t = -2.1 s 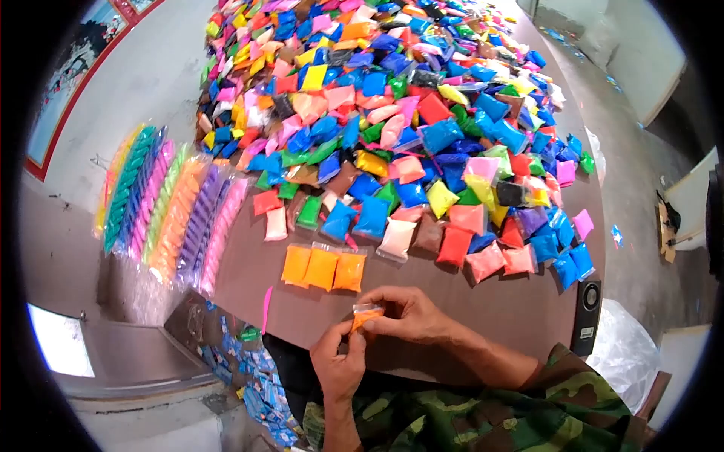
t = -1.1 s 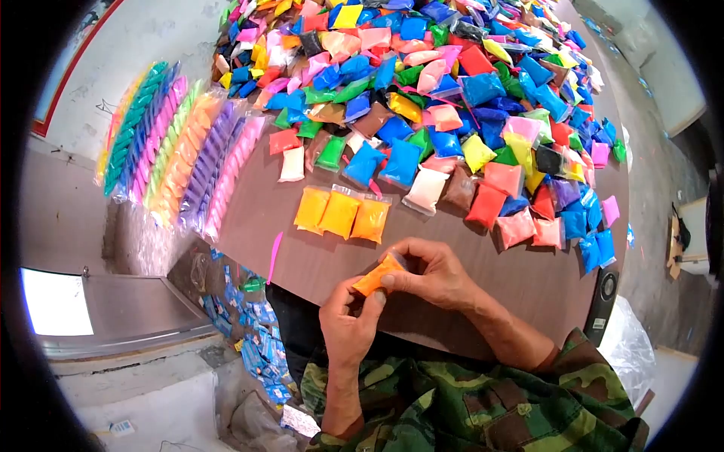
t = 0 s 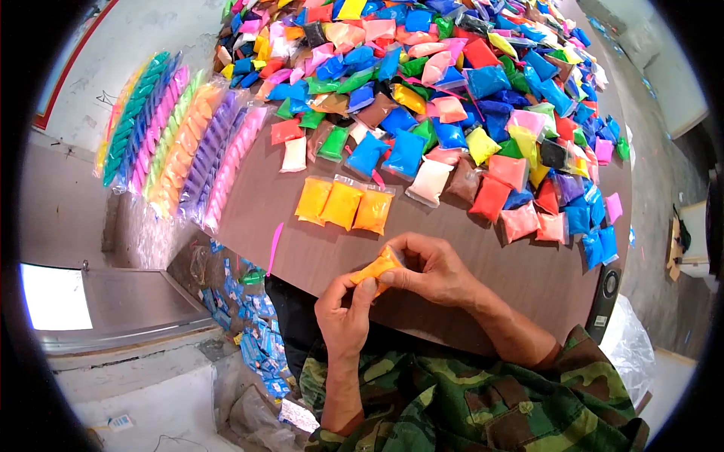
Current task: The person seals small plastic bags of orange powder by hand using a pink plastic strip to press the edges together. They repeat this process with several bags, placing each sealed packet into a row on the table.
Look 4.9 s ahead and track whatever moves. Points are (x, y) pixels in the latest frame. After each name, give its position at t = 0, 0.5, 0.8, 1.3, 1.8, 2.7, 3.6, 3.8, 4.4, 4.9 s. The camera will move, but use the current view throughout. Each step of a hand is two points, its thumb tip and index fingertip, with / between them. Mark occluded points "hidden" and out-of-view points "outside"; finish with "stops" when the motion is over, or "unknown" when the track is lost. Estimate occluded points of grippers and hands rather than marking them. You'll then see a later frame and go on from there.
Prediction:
orange powder packet: (377, 270) (377, 271) (377, 271) (379, 270) (378, 273) (374, 280) (376, 282) (377, 282) (380, 282) (384, 290)
left hand: (368, 280)/(365, 278) (360, 279)/(363, 276) (362, 273)/(363, 271) (375, 280)/(370, 272) (387, 283)/(375, 270) (368, 296)/(362, 276) (372, 288)/(364, 278) (376, 289)/(366, 279) (379, 284)/(371, 279) (384, 289)/(376, 280)
right hand: (383, 277)/(384, 259) (384, 276)/(383, 256) (383, 277)/(384, 258) (385, 273)/(382, 260) (389, 268)/(385, 257) (388, 275)/(378, 255) (385, 283)/(378, 257) (384, 278)/(380, 263) (388, 268)/(381, 260) (387, 272)/(382, 274)

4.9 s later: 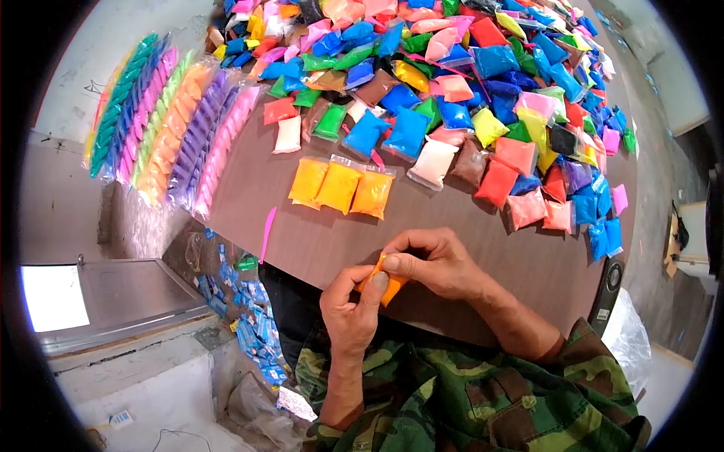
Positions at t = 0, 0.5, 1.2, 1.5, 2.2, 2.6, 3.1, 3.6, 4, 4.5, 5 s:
orange powder packet: (385, 279) (385, 275) (377, 263) (375, 262) (378, 267) (380, 270) (383, 276) (381, 269) (381, 258) (378, 270) (380, 276)
left hand: (384, 278)/(375, 268) (383, 277)/(377, 273) (377, 277)/(368, 267) (378, 276)/(366, 262) (369, 276)/(365, 268) (368, 274)/(365, 266) (372, 276)/(368, 268) (375, 275)/(369, 269) (372, 275)/(366, 271) (369, 275)/(364, 271) (361, 273)/(364, 268)
right hand: (388, 261)/(382, 262) (394, 249)/(385, 252) (384, 262)/(383, 245) (384, 261)/(381, 244) (384, 263)/(384, 252) (382, 268)/(379, 255) (385, 270)/(381, 263) (385, 263)/(379, 254) (383, 270)/(379, 237) (382, 273)/(372, 256) (383, 268)/(374, 257)

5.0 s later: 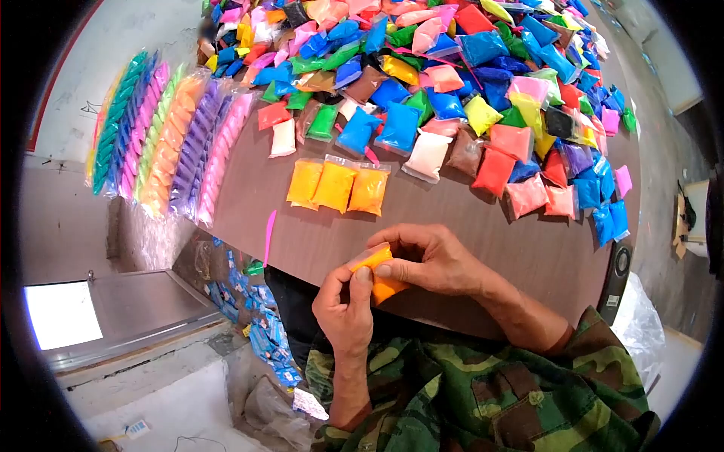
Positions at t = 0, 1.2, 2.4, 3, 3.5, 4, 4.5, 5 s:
orange powder packet: (379, 272) (382, 258) (383, 254) (382, 267) (380, 250) (375, 255) (373, 252) (374, 259)
left hand: (360, 271)/(363, 265) (383, 276)/(372, 267) (366, 250)/(369, 243) (364, 259)/(362, 250) (379, 263)/(365, 253) (377, 268)/(362, 253) (376, 267)/(359, 250) (372, 268)/(362, 258)
right hand: (380, 265)/(371, 253) (386, 254)/(380, 246) (392, 239)/(382, 237) (384, 260)/(379, 249) (387, 243)/(383, 232) (388, 246)/(382, 237) (388, 244)/(378, 230) (385, 254)/(375, 244)

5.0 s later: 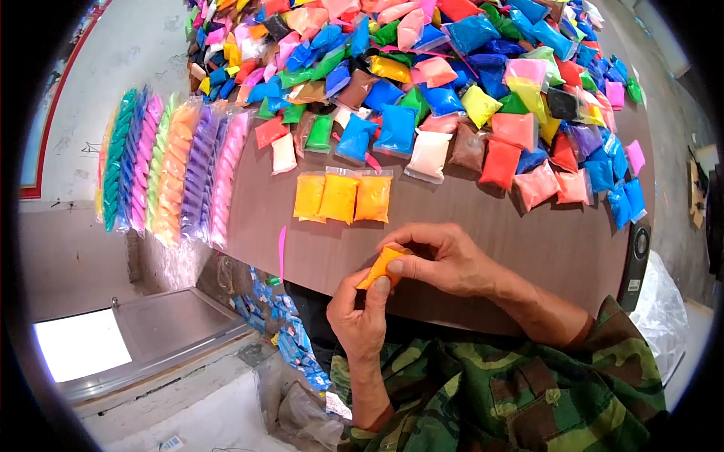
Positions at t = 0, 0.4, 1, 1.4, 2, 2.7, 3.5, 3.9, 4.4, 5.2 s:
orange powder packet: (384, 268) (384, 271) (395, 270) (398, 271) (389, 255) (370, 195) stops
left hand: (383, 278)/(373, 268) (379, 274)/(373, 267) (380, 281)/(375, 269) (380, 284)/(377, 267) (396, 278)/(375, 253) (382, 209)/(360, 196) (367, 218)/(345, 211) (323, 262)/(310, 253) (289, 241)/(279, 233) outside
right hand: (392, 264)/(383, 253) (392, 266)/(383, 257) (401, 248)/(392, 247) (400, 245)/(390, 247) (404, 232)/(394, 226) (426, 209)/(416, 196) (415, 222)/(411, 208) (410, 228)/(406, 215) (408, 171)/(406, 172) (404, 165)/(401, 179)

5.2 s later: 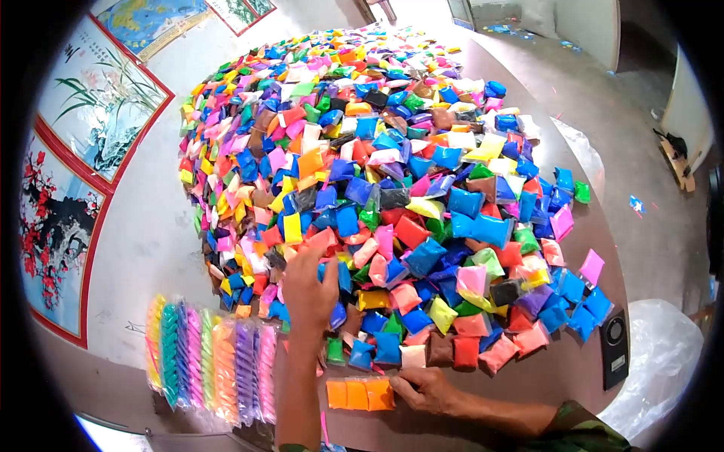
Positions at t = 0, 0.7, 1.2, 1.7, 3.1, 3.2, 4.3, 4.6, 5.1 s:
orange powder packet: (310, 162) (328, 190) (349, 252) (334, 334) outside outside outside outside outside
left hand: (334, 261)/(323, 251) (335, 191)/(324, 179) (356, 256)/(352, 244) (314, 326)/(320, 337) outside outside outside/(369, 450) outside/(373, 449) outside/(377, 447)
right hand: (393, 382)/(395, 386) (391, 384)/(393, 383) (392, 382)/(393, 383) (393, 381)/(393, 383) outside outside outside stops

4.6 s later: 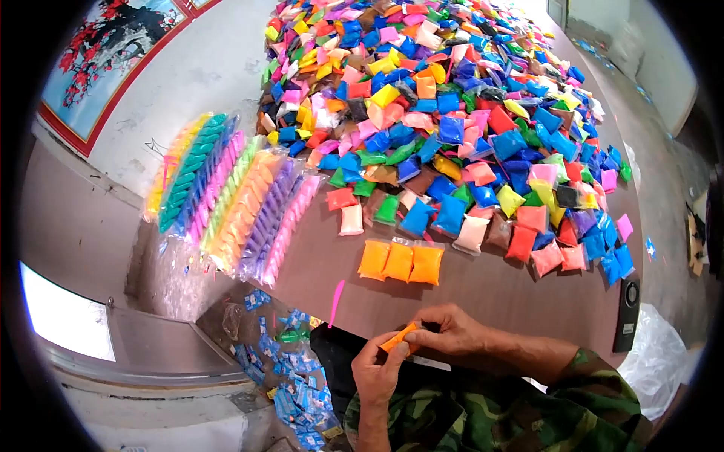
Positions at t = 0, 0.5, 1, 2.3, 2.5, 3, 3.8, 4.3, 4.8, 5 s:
left hand: (402, 341)/(396, 335) (411, 344)/(401, 335) (394, 345)/(390, 338) (405, 344)/(409, 341) (407, 349)/(410, 343) (395, 335)/(381, 327) (405, 338)/(401, 336) (396, 332)/(394, 331) stops
right hand: (410, 338)/(410, 339) (408, 333)/(407, 334) (410, 335)/(408, 334) (417, 327)/(415, 335) (417, 323)/(418, 335) (413, 330)/(409, 331) (412, 330)/(405, 326) (411, 333)/(406, 329) (408, 333)/(404, 326) (407, 338)/(404, 327)

